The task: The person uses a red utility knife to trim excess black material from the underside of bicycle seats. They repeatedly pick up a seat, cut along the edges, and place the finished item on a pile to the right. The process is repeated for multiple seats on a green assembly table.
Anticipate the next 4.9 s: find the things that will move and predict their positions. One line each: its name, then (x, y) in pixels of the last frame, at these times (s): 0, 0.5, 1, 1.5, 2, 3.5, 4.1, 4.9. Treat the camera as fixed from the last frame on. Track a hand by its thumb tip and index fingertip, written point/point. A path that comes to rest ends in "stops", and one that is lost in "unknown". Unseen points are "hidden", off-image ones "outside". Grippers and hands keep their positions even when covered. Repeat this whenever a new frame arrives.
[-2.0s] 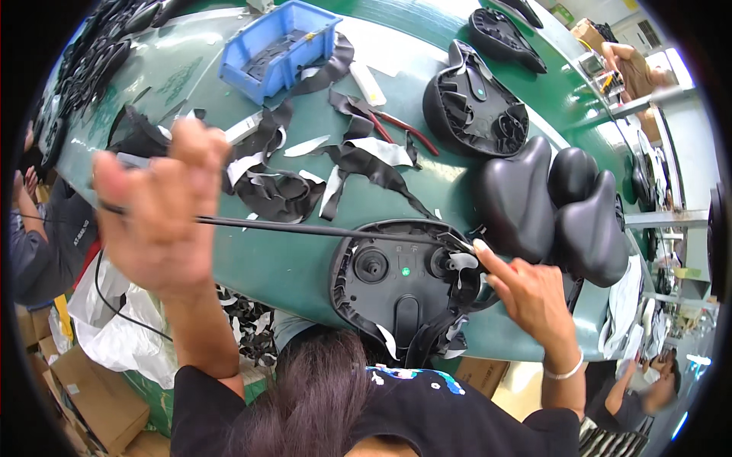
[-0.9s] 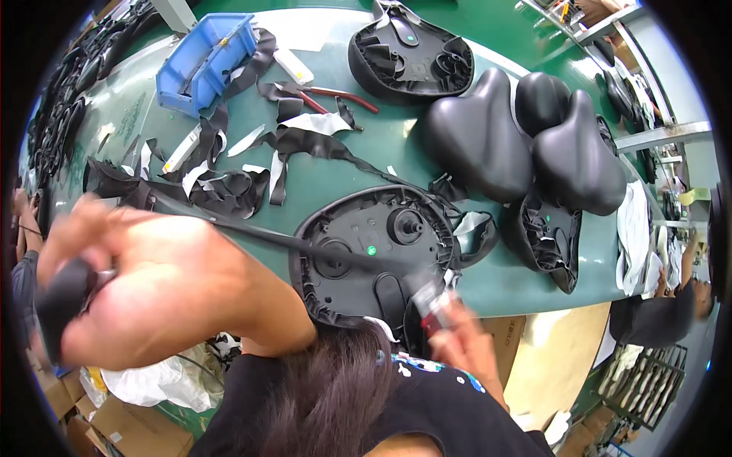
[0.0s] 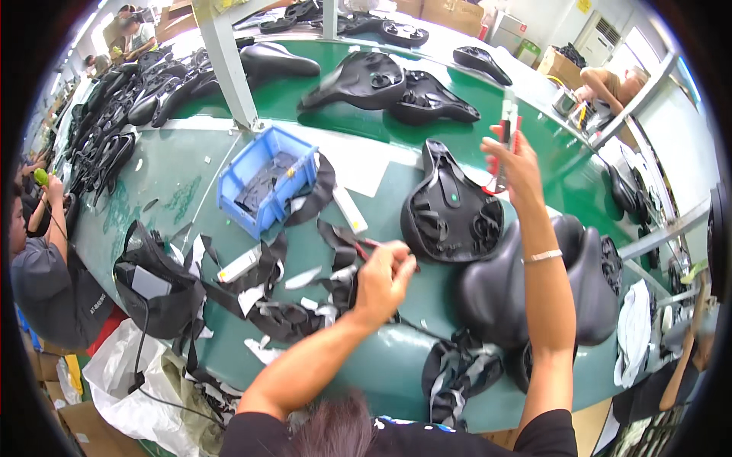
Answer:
red utility knife: (507, 143) (458, 117) (521, 348) (289, 314) (315, 382) (319, 384) (295, 379) (368, 316)
red-handled pliers: (364, 246) (364, 246) (364, 246) (366, 250) (387, 360) (364, 373) (337, 362) (342, 239)
black bicycle seat: (429, 101) (417, 102) (540, 269) stops
left hand: (411, 254)/(406, 246) (420, 261)/(416, 258) (428, 310)/(424, 300) (295, 295)/(303, 296) (325, 376)/(331, 371) (331, 386)/(331, 382) (299, 374)/(306, 372) (339, 286)/(371, 259)
right hand: (487, 141)/(495, 130) (442, 108)/(451, 106) (511, 346)/(529, 315) (378, 262)/(383, 252) (380, 382)/(394, 377) (367, 385)/(377, 377) (337, 387)/(341, 380) (364, 315)/(362, 299)

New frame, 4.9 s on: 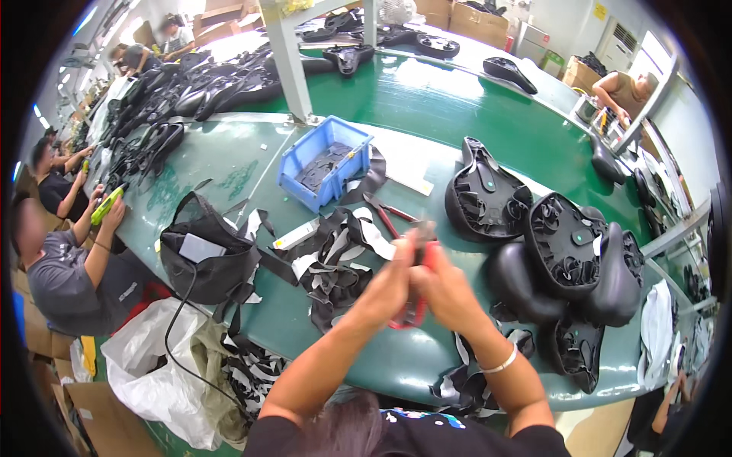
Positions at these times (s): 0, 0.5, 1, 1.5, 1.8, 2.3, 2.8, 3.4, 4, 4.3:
red utility knife: (417, 274) (473, 336) (477, 349) (477, 349) (466, 345) (532, 389) (536, 340) (585, 153) (544, 107) (458, 354)
black bicycle seat: (606, 160) (606, 160) (606, 160) (606, 160) (606, 160) (606, 160) (606, 160) (568, 133) (523, 101) (432, 272)
left hand: (395, 241)/(420, 225) (462, 149)/(446, 139) (256, 146)/(249, 146) (262, 150)/(255, 150) (267, 132)/(263, 131) (424, 262)/(422, 248) (388, 350)/(382, 337) (461, 226)/(434, 199) (462, 217)/(443, 195) (394, 221)/(422, 225)
right hand: (415, 271)/(411, 261) (470, 329)/(467, 323) (467, 346)/(470, 341) (466, 352)/(468, 346) (456, 346)/(460, 334) (522, 389)/(523, 376) (517, 351)/(523, 322) (579, 140)/(582, 143) (533, 124)/(529, 111) (475, 344)/(465, 333)

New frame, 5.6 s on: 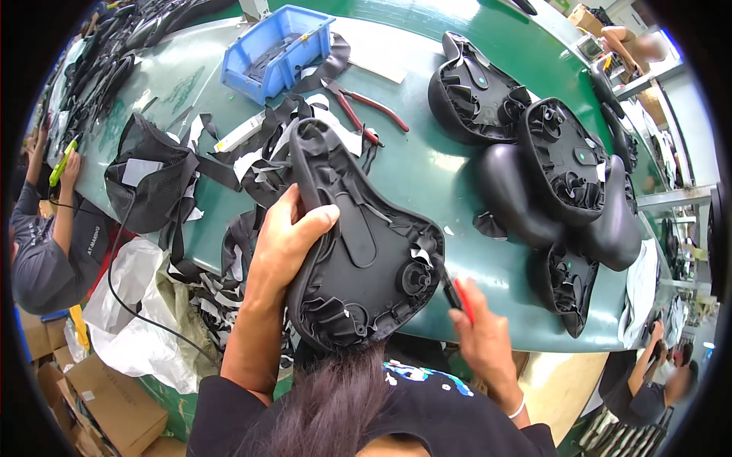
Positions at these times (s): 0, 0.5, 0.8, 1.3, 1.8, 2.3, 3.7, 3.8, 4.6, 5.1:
red utility knife: (454, 291) (439, 197) (467, 260) (451, 300) (445, 256) (450, 210) (454, 321) (478, 311) (569, 90) (595, 51)
black bicycle seat: (357, 246) (376, 286) (373, 272) (379, 280) (379, 280) (373, 222) outside stops
black bicycle seat: (644, 170) (644, 170) (644, 170) (644, 170) (644, 170) (644, 170) (644, 170) (644, 170) (564, 88) (511, 41)
black trim strip: hidden hidden (413, 261) (370, 249) (389, 174) (417, 185) (188, 109) (325, 123) hidden hidden
left hand: (331, 211)/(333, 196) (400, 250)/(393, 220) (421, 270)/(391, 269) (376, 211)/(382, 223) (339, 122)/(364, 140) (409, 172)/(400, 165) (172, 105)/(185, 87) (362, 164)/(353, 147) (440, 198)/(434, 196) (428, 123)/(440, 123)
right hand: (456, 311)/(472, 267) (433, 239)/(447, 187) (482, 282)/(479, 241) (462, 330)/(464, 294) (454, 283)/(461, 238) (469, 240)/(463, 203) (452, 346)/(465, 307) (468, 330)/(485, 296) (566, 105)/(575, 100) (582, 83)/(585, 69)

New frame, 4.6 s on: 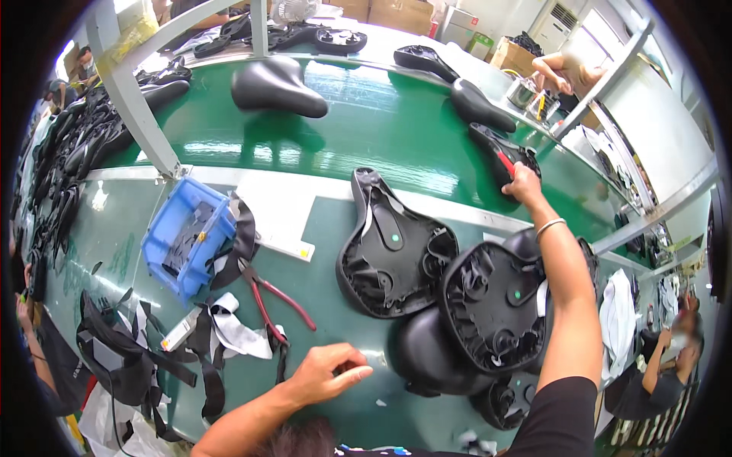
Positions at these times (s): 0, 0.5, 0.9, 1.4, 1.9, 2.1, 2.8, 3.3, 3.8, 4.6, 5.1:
red utility knife: (506, 166) (528, 196) (388, 424) (397, 404) (416, 431) (376, 370) (369, 406) (359, 398) (363, 394) (378, 390) (411, 429)
black bicycle seat: (501, 154) (442, 199) (280, 384) (296, 408) (293, 430) (295, 425) (303, 429) (294, 412) (312, 384) (354, 437) (354, 437)
black trim strip: hidden hidden hidden hidden hidden hidden (285, 383) (324, 380) (320, 395) (260, 352) (160, 430)
left hand: (368, 372)/(364, 367) (326, 353)/(348, 324) (227, 379)/(254, 355) (288, 379)/(288, 347) (252, 414)/(245, 384) (247, 414)/(226, 385) (304, 403)/(303, 405) (326, 380)/(310, 377) (310, 397)/(296, 383) (202, 332)/(236, 326) (88, 391)/(112, 426)
right hand: (504, 184)/(514, 175) (505, 255)/(512, 224) (384, 442)/(389, 413) (421, 410)/(379, 402) (399, 445)/(415, 425) (357, 398)/(368, 360) (397, 418)/(369, 403) (376, 410)/(357, 389) (392, 407)/(370, 387) (410, 405)/(385, 384) (437, 439)/(412, 421)

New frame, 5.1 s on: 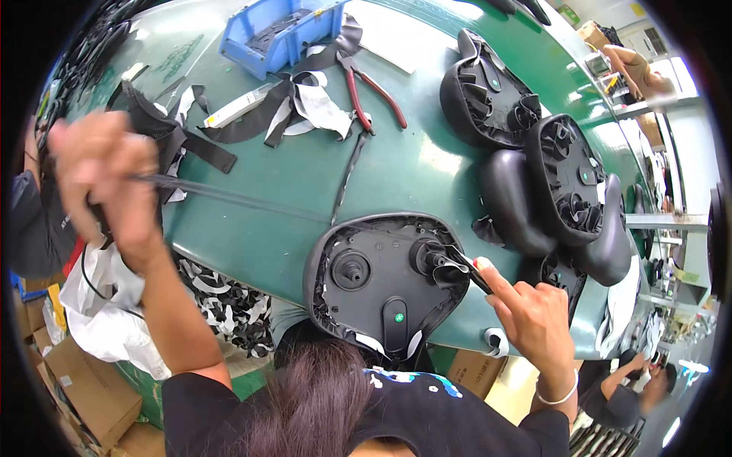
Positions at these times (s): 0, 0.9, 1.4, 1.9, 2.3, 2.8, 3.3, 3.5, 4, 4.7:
red utility knife: (475, 274) (482, 285) (471, 303) (498, 262) (585, 46) outside outside (573, 130) (501, 273) (463, 245)
black bicycle seat: (387, 286) (387, 286) (387, 286) (383, 265) outside outside outside outside hidden hidden
black bicycle seat: (571, 42) (571, 42) (571, 42) (571, 42) (571, 42) outside outside (463, 43) (382, 251) (372, 253)
black trim strip: hidden (460, 258) (448, 218) hidden hidden hidden hidden hidden hidden hidden
left hand: (98, 108)/(103, 158) (448, 237)/(476, 228) (429, 161)/(412, 183) (386, 133)/(389, 161) (475, 157)/(462, 163) (468, 204)/(476, 221) (473, 165)/(479, 177) (435, 107)/(471, 119) (393, 221)/(371, 196) (435, 237)/(410, 241)
right hand: (495, 298)/(483, 259) (498, 310)/(490, 271) (481, 343)/(486, 304) (456, 278)/(479, 245) (572, 41)/(581, 45) outside outside (571, 129)/(533, 118) (487, 271)/(488, 255) (471, 273)/(476, 232)

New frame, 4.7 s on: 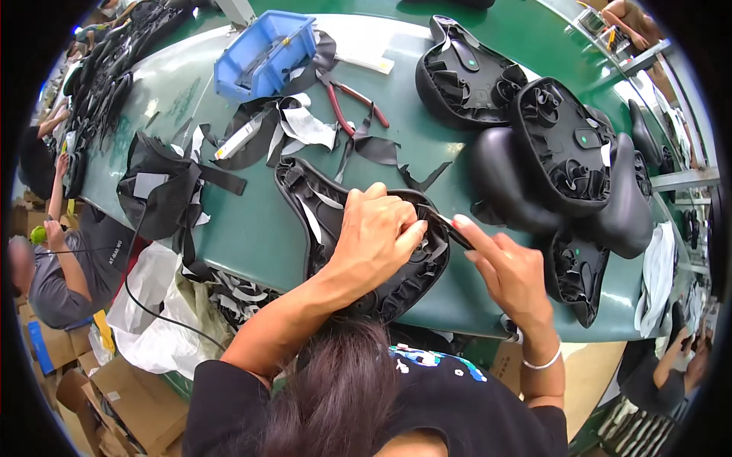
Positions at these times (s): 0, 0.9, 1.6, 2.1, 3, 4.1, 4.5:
red utility knife: (454, 232) (448, 267) (455, 185) (463, 227) (457, 304) (467, 261) (446, 304)
black bicycle seat: (372, 251) (365, 255) (389, 249) (389, 249) (389, 249) (394, 270) (377, 280)
black trim strip: (423, 226) (378, 235) (324, 232) (398, 179) (269, 139) (372, 198) (219, 171)
left hand: (424, 229)/(401, 235) (360, 194)/(353, 200) (298, 183)/(343, 228) (384, 185)/(381, 165) (205, 77)/(228, 96) (363, 181)/(374, 202) (211, 164)/(214, 156)
right hand: (469, 259)/(463, 217) (460, 301)/(461, 257) (478, 199)/(439, 176) (490, 254)/(469, 211) (457, 336)/(475, 293) (463, 287)/(472, 241) (457, 326)/(469, 287)

